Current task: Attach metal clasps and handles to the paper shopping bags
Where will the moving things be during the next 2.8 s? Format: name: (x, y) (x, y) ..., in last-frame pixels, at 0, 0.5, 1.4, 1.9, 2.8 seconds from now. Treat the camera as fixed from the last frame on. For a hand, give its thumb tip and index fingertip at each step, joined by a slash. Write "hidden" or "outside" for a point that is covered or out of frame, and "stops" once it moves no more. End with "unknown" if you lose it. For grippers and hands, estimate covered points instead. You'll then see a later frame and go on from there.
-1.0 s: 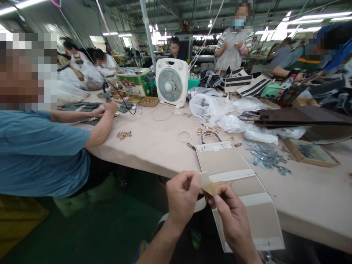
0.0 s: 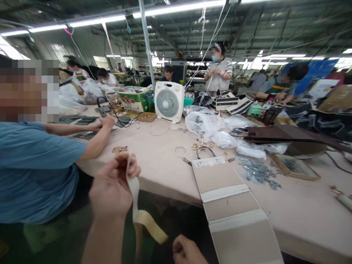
strip of double-sided tape with white backing: (135, 202) (192, 205) (176, 222) (166, 232) (152, 209)
left hand: (122, 162)/(129, 160) (198, 204)/(204, 183) (208, 205)/(212, 211) (199, 192)/(201, 197) (153, 176)/(155, 177)
right hand: (175, 255)/(173, 247) (216, 203)/(212, 193) (212, 204)/(212, 208) (220, 179)/(218, 179) (198, 162)/(198, 166)

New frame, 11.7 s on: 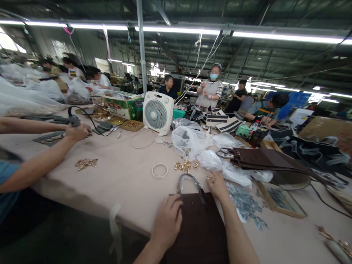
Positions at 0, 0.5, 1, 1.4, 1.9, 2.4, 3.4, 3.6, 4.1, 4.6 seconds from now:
brown bag panel with beige lining and handle: (201, 236) (201, 236) (201, 236) (201, 236) (201, 236) (201, 236) (186, 257) (185, 252) (187, 244) (185, 246)
gold metal clasp: (209, 177) (201, 191) (192, 212) (193, 214) (189, 212) (197, 208) (200, 199) (202, 199) (200, 200) (197, 201)
left hand: (178, 210)/(184, 205) (184, 210)/(186, 198) (191, 213)/(193, 208) (191, 210)/(192, 211) (188, 203)/(188, 213) (186, 202)/(189, 208) (187, 199)/(189, 198) (183, 198)/(194, 203) (180, 197)/(191, 200) (179, 197)/(192, 199)
right hand: (209, 178)/(209, 172) (201, 196)/(201, 189) (194, 215)/(195, 207) (193, 215)/(195, 207) (190, 217)/(190, 205) (202, 207)/(199, 202) (204, 197)/(202, 195) (207, 198)/(205, 195) (206, 199)/(204, 195) (202, 203)/(199, 198)

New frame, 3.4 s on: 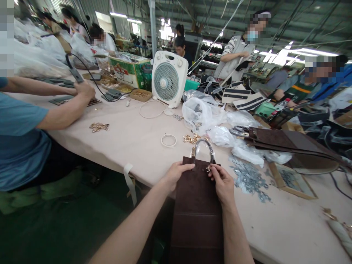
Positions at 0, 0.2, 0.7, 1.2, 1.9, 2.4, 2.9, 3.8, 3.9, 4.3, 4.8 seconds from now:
brown bag panel with beige lining and handle: (198, 213) (198, 211) (199, 210) (198, 210) (197, 211) (198, 210) (198, 211) (200, 194) (200, 193) (193, 188) (196, 201)
gold metal clasp: (208, 169) (210, 168) (209, 168) (205, 168) (202, 169) (200, 168) stops
left hand: (195, 166)/(196, 167) (191, 165)/(201, 171) (187, 164)/(199, 168) (187, 164)/(199, 168) (188, 164)/(199, 168) (189, 165)/(200, 169) (189, 164)/(199, 168) (184, 162)/(181, 165) (183, 163)/(181, 162) (181, 163)/(182, 159) (186, 161)/(186, 161)
right hand: (212, 167)/(209, 166) (215, 168)/(213, 166) (214, 169)/(212, 166) (210, 172)/(207, 167) (206, 173)/(201, 166) (203, 172)/(200, 165) (204, 179)/(198, 166) (214, 158)/(215, 151) (215, 149)/(213, 145) (195, 142)/(196, 144) (216, 138)/(215, 139)

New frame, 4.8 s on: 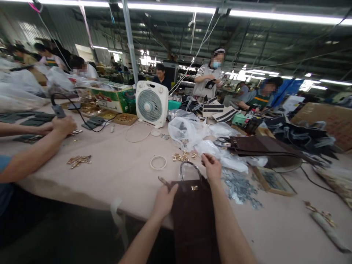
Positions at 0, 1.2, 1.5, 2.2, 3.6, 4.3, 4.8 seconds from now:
brown bag panel with beige lining and handle: (195, 227) (204, 240) (205, 240) (196, 219) (207, 244) stops
left hand: (180, 184)/(180, 183) (179, 187)/(182, 184) (178, 188)/(181, 184) (174, 191)/(174, 183) (208, 185)/(208, 182) (204, 168)/(205, 169) (206, 181)/(200, 181)
right hand: (204, 155)/(204, 155) (186, 194)/(186, 189) (184, 194)/(183, 191) (200, 166)/(199, 163) (215, 192)/(214, 188) (216, 187)/(214, 185) (214, 188)/(213, 186)

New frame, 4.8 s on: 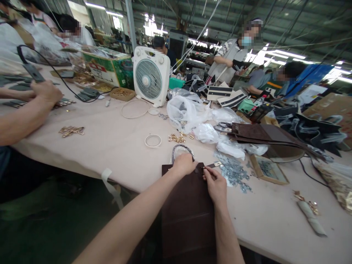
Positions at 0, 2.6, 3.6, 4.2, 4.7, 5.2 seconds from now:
brown bag panel with beige lining and handle: (189, 216) (201, 234) (187, 226) stops
left hand: (197, 162)/(191, 162) (170, 155)/(182, 160) (183, 184)/(181, 169) (181, 184)/(179, 170) (185, 183)/(183, 168) (184, 182)/(183, 167)
right hand: (205, 170)/(204, 168) (214, 176)/(214, 162) (187, 176)/(184, 171) (184, 181)/(181, 174) (198, 193)/(194, 181) (242, 184)/(237, 181)

